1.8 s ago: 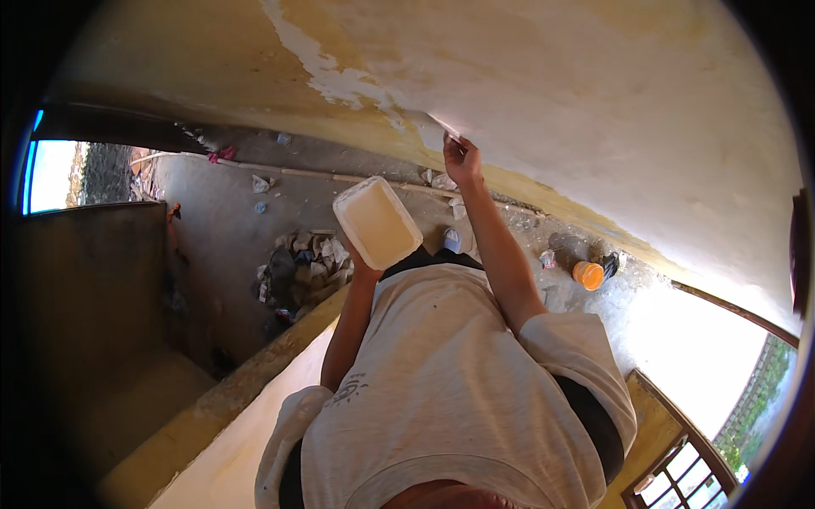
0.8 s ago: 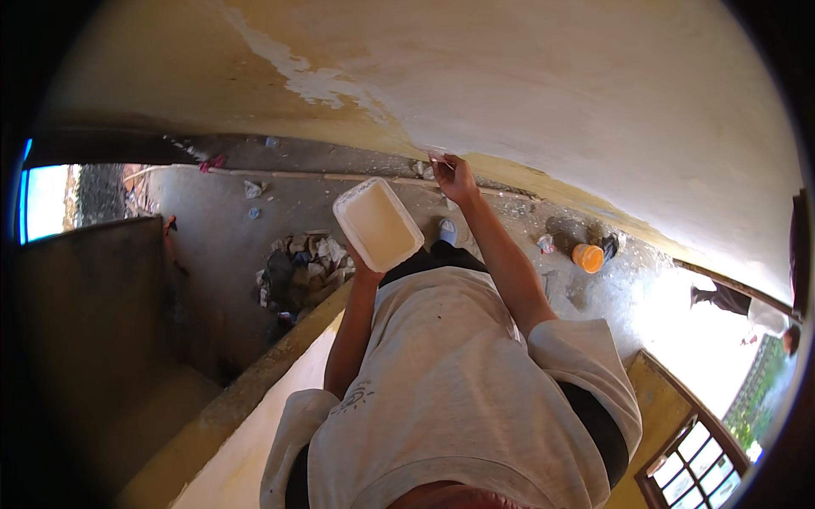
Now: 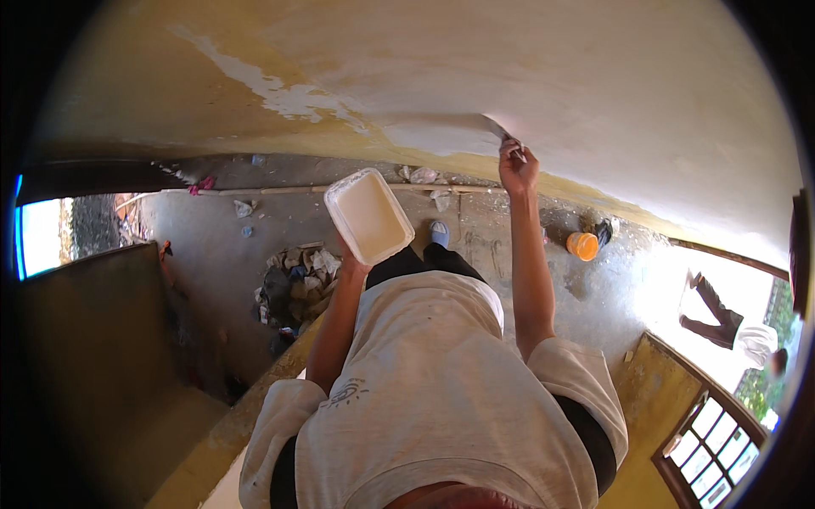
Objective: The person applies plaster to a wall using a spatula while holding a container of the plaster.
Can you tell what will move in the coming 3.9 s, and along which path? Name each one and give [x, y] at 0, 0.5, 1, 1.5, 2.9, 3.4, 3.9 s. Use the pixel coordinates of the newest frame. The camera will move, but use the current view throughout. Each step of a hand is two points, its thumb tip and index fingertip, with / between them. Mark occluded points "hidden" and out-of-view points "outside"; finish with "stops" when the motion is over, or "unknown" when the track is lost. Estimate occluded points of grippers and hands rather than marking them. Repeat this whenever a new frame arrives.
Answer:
white rectangular plaster container: [369, 216] [361, 240] [354, 263] [370, 222] hidden [372, 222] [347, 241]
flat metal plaster spatula: [498, 129] [452, 164] [406, 136] [492, 126] [540, 112] [450, 144] [386, 104]
right hand: [520, 144]/[508, 136] [463, 163]/[459, 164] [415, 139]/[411, 139] [517, 139]/[506, 132] [569, 133]/[554, 120] [471, 152]/[457, 146] [410, 113]/[397, 106]

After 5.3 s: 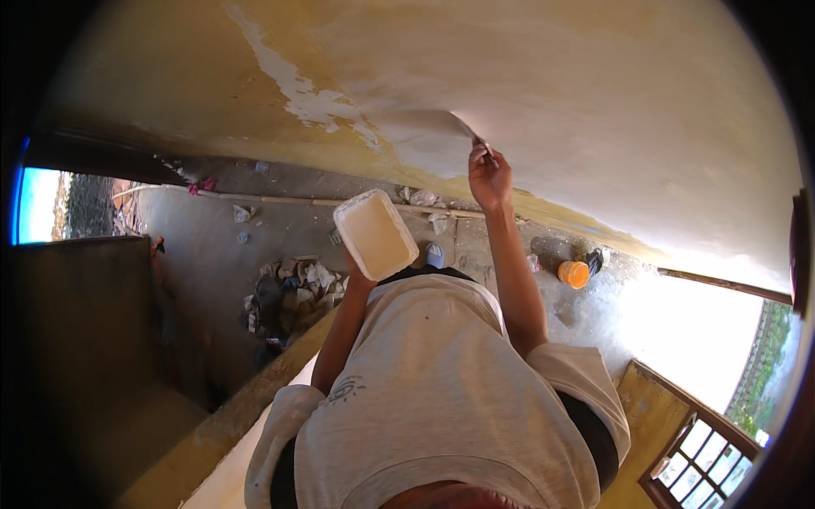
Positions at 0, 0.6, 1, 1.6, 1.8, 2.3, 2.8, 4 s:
white rectangular plaster container: hidden [403, 216] [361, 249] [393, 223] [400, 222] [380, 244] [392, 231] [369, 242]
flat metal plaster spatula: [469, 131] [532, 155] [407, 162] [520, 136] [590, 162] [434, 170] [506, 145] [501, 164]
right hand: [493, 149]/[480, 140] [546, 179]/[537, 169] [419, 161]/[414, 163] [542, 162]/[534, 147] [595, 193]/[590, 176] [445, 171]/[439, 172] [528, 166]/[521, 158] [509, 165]/[503, 165]

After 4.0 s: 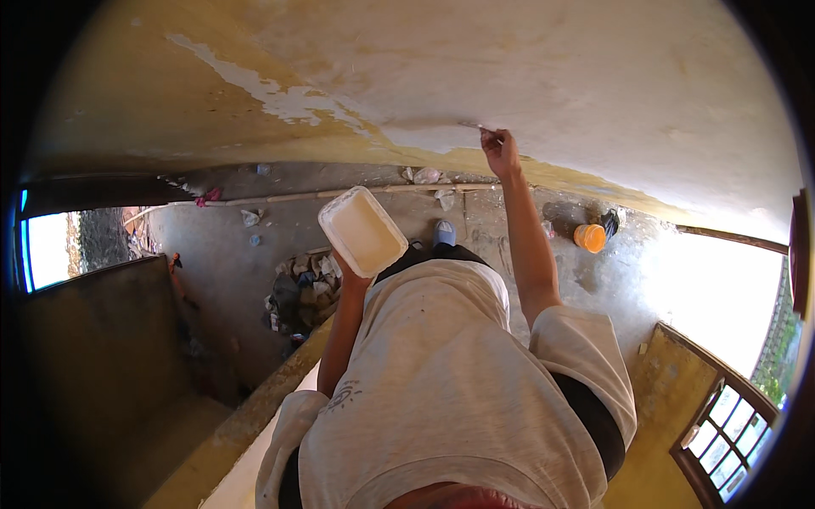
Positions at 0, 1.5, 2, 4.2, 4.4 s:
white rectangular plaster container: [363, 232] [375, 225] [410, 210] [380, 230] [370, 235]
flat metal plaster spatula: [489, 131] [563, 123] [517, 157] [482, 167] [431, 165]
left hand: [333, 236]/[354, 220] [341, 227]/[362, 213] [377, 215]/[398, 200] [342, 234]/[364, 214] [330, 246]/[349, 223]
right hand: [497, 131]/[492, 131] [583, 143]/[572, 131] [529, 154]/[522, 154] [507, 170]/[501, 168] [447, 164]/[442, 166]

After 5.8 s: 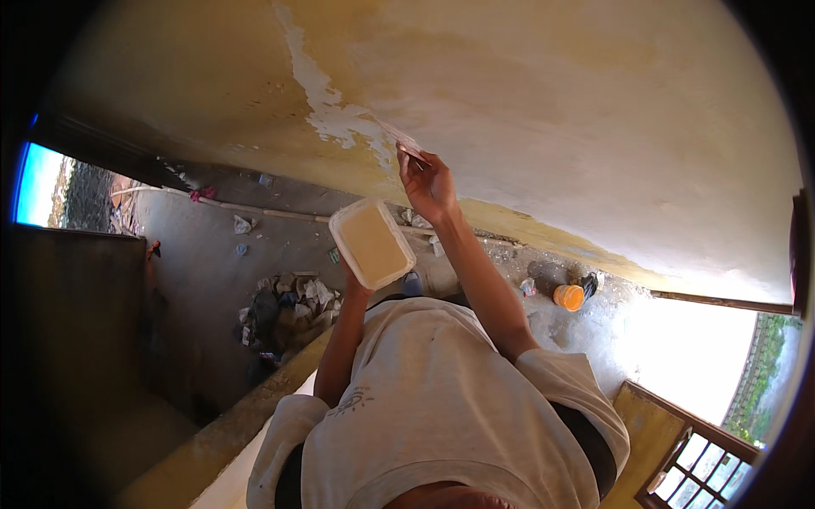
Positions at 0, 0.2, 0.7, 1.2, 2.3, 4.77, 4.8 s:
white rectangular plaster container: hidden [357, 253] [408, 230] [431, 239] [360, 268] [357, 276] [357, 275]
flat metal plaster spatula: [401, 140] [392, 127] [592, 139] [531, 150] [385, 142] [419, 158] [422, 155]
right hand: [427, 153]/[410, 146] [409, 141]/[395, 133] [605, 174]/[610, 158] [561, 177]/[549, 161] [401, 146]/[387, 142] [432, 162]/[422, 157] [437, 161]/[428, 155]

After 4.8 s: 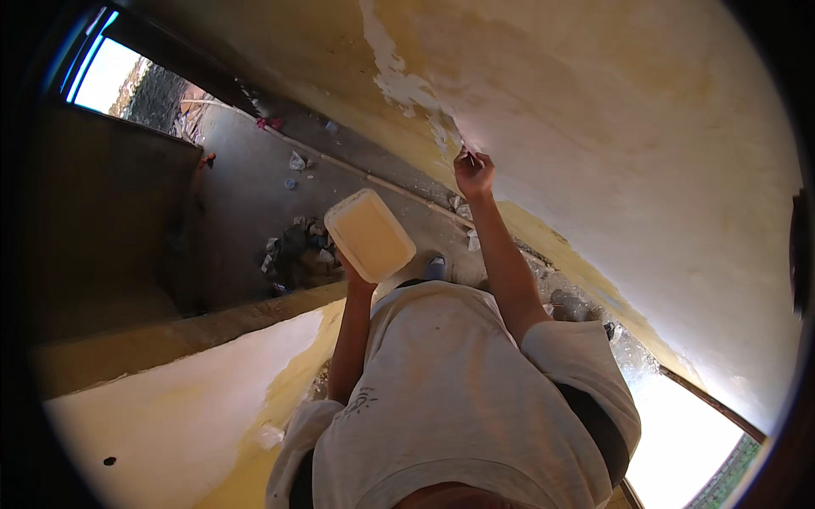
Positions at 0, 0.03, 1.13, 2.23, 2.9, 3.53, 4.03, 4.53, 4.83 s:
white rectangular plaster container: [369, 235] [370, 235] [405, 226] [438, 222] [376, 228] [423, 205] [379, 215] [404, 194] [402, 198]
flat metal plaster spatula: [467, 145] [471, 143] [483, 171] [599, 198] [433, 90] [624, 155] [429, 57] [606, 94] [419, 96]
left hand: [369, 248]/[360, 224] [370, 247]/[360, 222] [387, 239]/[392, 212] [405, 216]/[430, 206] [383, 243]/[365, 212] [393, 196]/[416, 188] [355, 213]/[372, 195] [380, 182]/[413, 174] [371, 190]/[396, 180]
right hand: [479, 153]/[471, 146] [484, 153]/[476, 145] [499, 175]/[489, 171] [602, 229]/[596, 212] [446, 108]/[435, 97] [620, 204]/[618, 169] [455, 82]/[441, 65] [602, 152]/[601, 114] [438, 105]/[423, 96]

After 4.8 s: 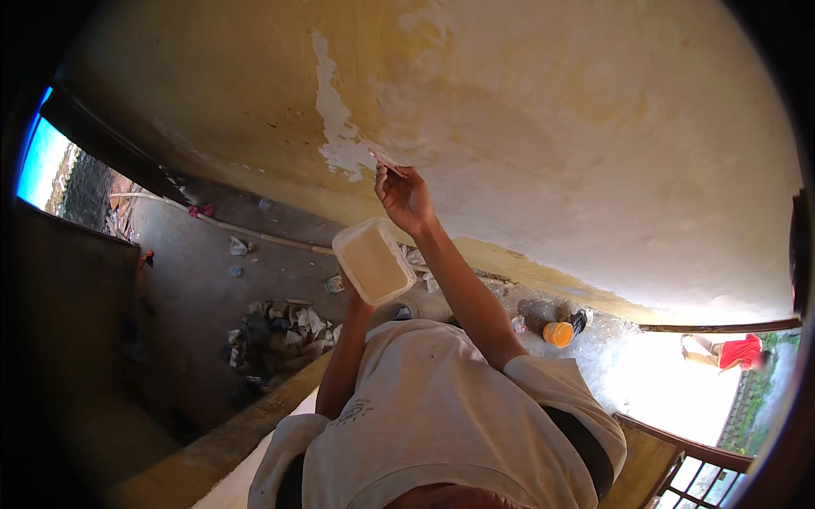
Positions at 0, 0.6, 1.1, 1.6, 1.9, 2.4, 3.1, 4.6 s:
white rectangular plaster container: [373, 261] [388, 252] [360, 272] [370, 267] [369, 272] [367, 274] [365, 276] [410, 258]
flat metal plaster spatula: [383, 159] [620, 157] [389, 130] [619, 135] [386, 139] [602, 104] [401, 153] [600, 164]
left hand: [342, 259]/[362, 245] [361, 242]/[392, 229] [332, 275]/[349, 260] [344, 266]/[360, 252] [346, 273]/[358, 255] unknown
right hand: [403, 166]/[387, 159] [616, 199]/[618, 180] [408, 139]/[396, 135] [611, 180]/[611, 162] [411, 153]/[395, 147] [610, 156]/[608, 132] [417, 162]/[411, 162] [612, 194]/[610, 184]

